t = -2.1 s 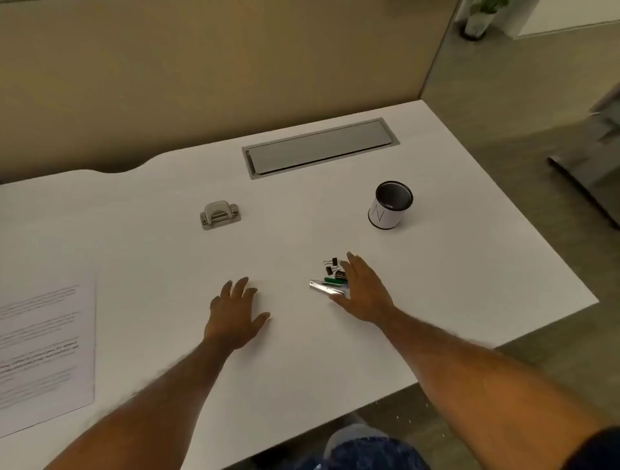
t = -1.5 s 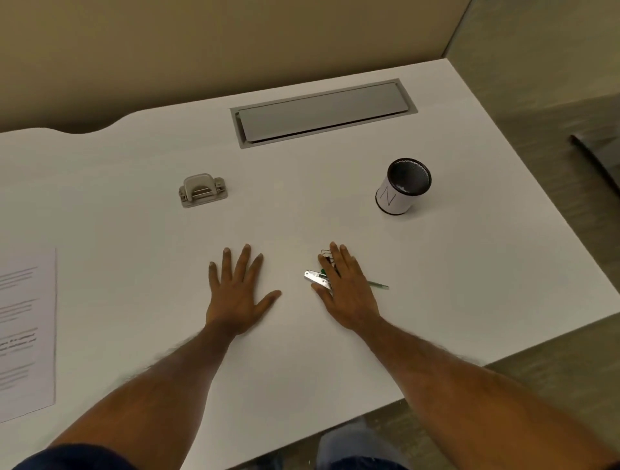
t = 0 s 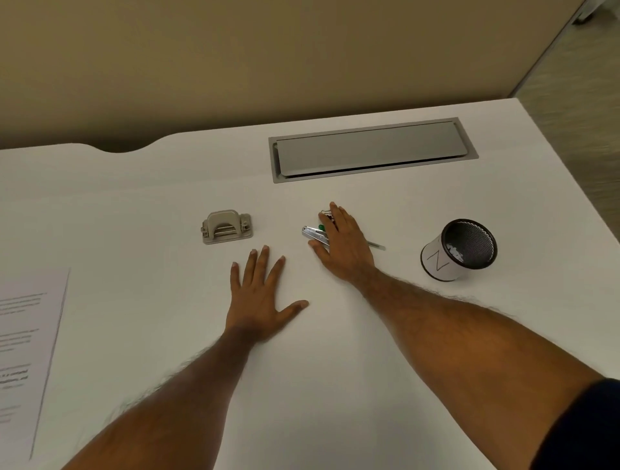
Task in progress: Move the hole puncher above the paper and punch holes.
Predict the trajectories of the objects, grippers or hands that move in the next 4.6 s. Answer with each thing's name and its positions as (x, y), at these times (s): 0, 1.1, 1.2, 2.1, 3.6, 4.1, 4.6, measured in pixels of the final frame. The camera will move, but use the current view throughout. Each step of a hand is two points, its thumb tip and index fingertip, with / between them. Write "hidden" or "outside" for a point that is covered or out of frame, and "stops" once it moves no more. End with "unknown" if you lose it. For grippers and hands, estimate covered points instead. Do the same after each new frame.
stack of printed paper sheets: (21, 363) (21, 363) (21, 363) (21, 363) (41, 354) (48, 353) (71, 338)
left hand: (303, 297)/(280, 255) (241, 383)/(217, 326) (232, 388)/(210, 335) (80, 419)/(75, 393) outside outside outside
right hand: (313, 241)/(324, 215) (300, 347)/(314, 299) (296, 353)/(311, 305) (167, 389)/(174, 356) outside/(20, 366) (21, 374)/(27, 367) (58, 374)/(57, 366)

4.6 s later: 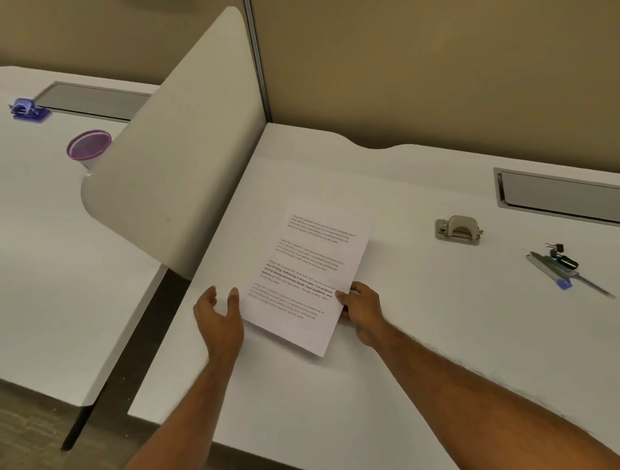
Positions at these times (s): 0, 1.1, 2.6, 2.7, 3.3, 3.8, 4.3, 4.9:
stack of printed paper sheets: (308, 274) (429, 271) (457, 283) (457, 283) (452, 277) stops
left hand: (235, 290)/(216, 287) (386, 290)/(375, 276) (412, 258)/(415, 253) (411, 257)/(413, 252) (406, 251)/(409, 245) (408, 242)/(411, 238) (405, 246)/(404, 242) (404, 246)/(404, 241)
right hand: (338, 295)/(336, 290) (454, 306)/(453, 293) (525, 287)/(518, 287) (524, 287)/(517, 287) (521, 278)/(515, 274) (522, 273)/(517, 271) (498, 229)/(498, 226) (456, 219)/(469, 224)

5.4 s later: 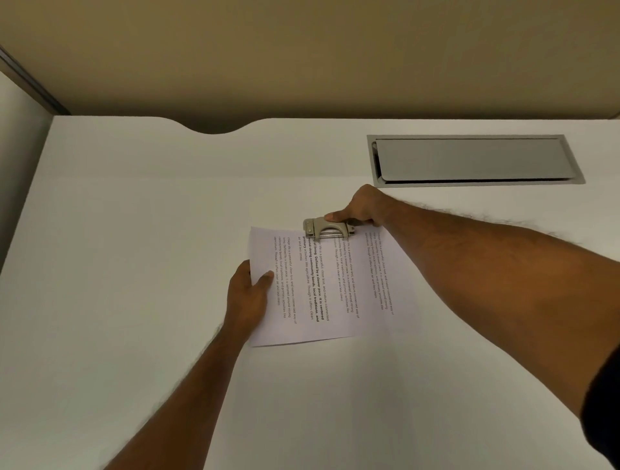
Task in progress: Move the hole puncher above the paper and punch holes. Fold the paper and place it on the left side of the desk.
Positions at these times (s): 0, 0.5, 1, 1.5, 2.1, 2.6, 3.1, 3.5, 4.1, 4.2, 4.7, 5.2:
stack of printed paper sheets: (331, 284) (333, 284) (334, 284) (329, 311) (339, 330) (356, 335) (379, 341) (413, 348) (419, 399) (404, 380) (381, 339) (379, 377)
left hand: (266, 272)/(264, 264) (267, 273)/(264, 264) (266, 274)/(262, 264) (264, 299)/(260, 285) (267, 323)/(265, 308) (283, 346)/(276, 322) (316, 331)/(317, 307) (333, 350)/(343, 331) (356, 392)/(347, 366) (356, 382)/(341, 346) (319, 359)/(321, 331) (294, 377)/(282, 344)
right hand: (323, 220)/(356, 216) (321, 215)/(358, 220) (346, 212)/(363, 215) (388, 339)/(395, 343) (373, 391)/(362, 398) (397, 368)/(402, 340) (443, 344)/(445, 328) (486, 349)/(512, 324) (481, 377)/(537, 332) (460, 374)/(502, 331) (470, 349)/(464, 336) (415, 368)/(398, 347)

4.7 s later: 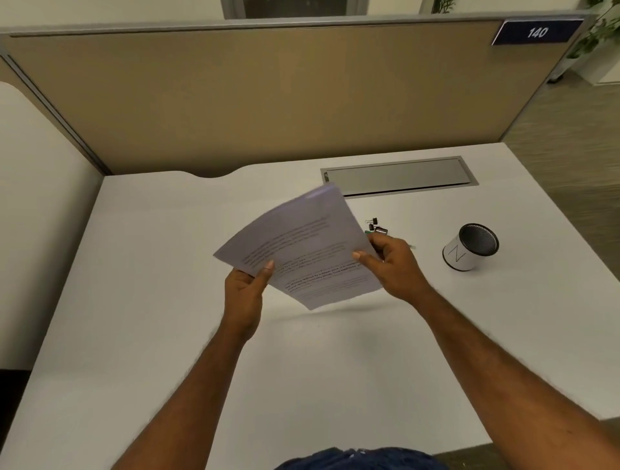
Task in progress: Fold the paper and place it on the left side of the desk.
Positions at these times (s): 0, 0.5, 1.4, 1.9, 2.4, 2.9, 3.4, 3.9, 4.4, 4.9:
stack of printed paper sheets: (305, 250) (309, 274) (307, 285) (318, 267) (319, 259) (307, 284) (232, 311) (166, 335) (154, 344) (153, 341)
left hand: (272, 262)/(272, 248) (263, 284)/(255, 265) (259, 292)/(251, 274) (262, 278)/(238, 264) (271, 281)/(274, 273) (252, 297)/(259, 294) (172, 331)/(179, 326) (101, 355)/(107, 351) (93, 358)/(91, 350) (106, 349)/(100, 341)
right hand: (355, 252)/(351, 246) (320, 257)/(314, 252) (329, 270)/(320, 270) (346, 251)/(342, 251) (350, 261)/(347, 247) (330, 291)/(329, 279) (265, 312)/(261, 308) (196, 332)/(199, 326) (178, 339)/(184, 340) (199, 337)/(208, 332)

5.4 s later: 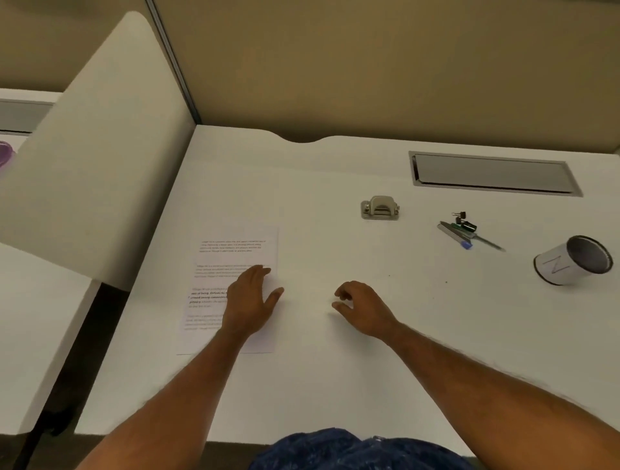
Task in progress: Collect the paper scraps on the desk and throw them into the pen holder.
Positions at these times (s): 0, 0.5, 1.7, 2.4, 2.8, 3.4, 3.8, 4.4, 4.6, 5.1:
tiny paper scraps: hidden (392, 279) (394, 284) (413, 285) (408, 280) (410, 284) (411, 283) (419, 282) (401, 284) (413, 289)
left hand: (278, 289)/(266, 271) (339, 300)/(323, 278) (390, 311)/(366, 268) (407, 307)/(377, 265) (406, 306)/(377, 265) (412, 312)/(382, 266) (416, 313)/(387, 267) (415, 322)/(393, 272) (398, 318)/(369, 272) (410, 306)/(385, 262)
right hand: (335, 303)/(338, 298) (435, 305)/(436, 297) (409, 303)/(420, 274) (444, 279)/(469, 263) (422, 300)/(431, 271) (442, 286)/(462, 265) (439, 290)/(448, 263) (442, 288)/(454, 261) (421, 288)/(440, 258) (445, 300)/(462, 273)

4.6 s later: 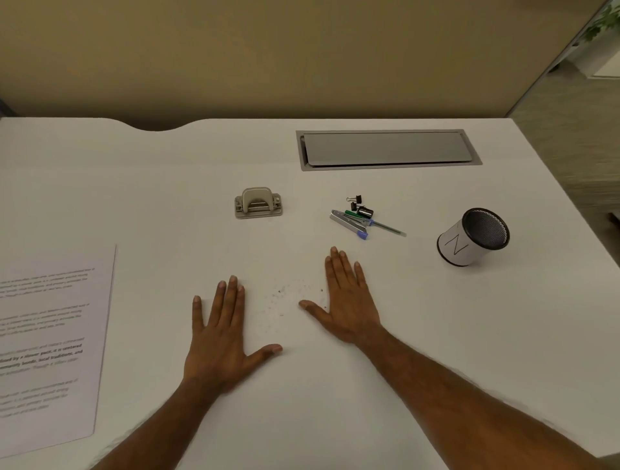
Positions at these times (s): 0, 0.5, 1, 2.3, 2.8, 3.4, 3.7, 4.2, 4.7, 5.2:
tiny paper scraps: (277, 299) (292, 303) (304, 313) (277, 326) (269, 335) (293, 344) (282, 344) (282, 341) stops
left hand: (278, 344)/(240, 288) (289, 326)/(261, 272) (307, 353)/(296, 285) (239, 378)/(203, 317) (243, 375)/(221, 310) (305, 392)/(290, 318) (256, 379)/(235, 312) (216, 377)/(194, 312) (261, 398)/(246, 331) (284, 395)/(261, 319)
right hand: (304, 299)/(330, 256) (333, 309)/(354, 272) (308, 336)/(339, 294) (282, 307)/(302, 257) (279, 347)/(283, 293) (300, 388)/(337, 329) (258, 376)/(296, 316) (241, 372)/(282, 306) (297, 319)/(318, 281) (270, 376)/(302, 302)

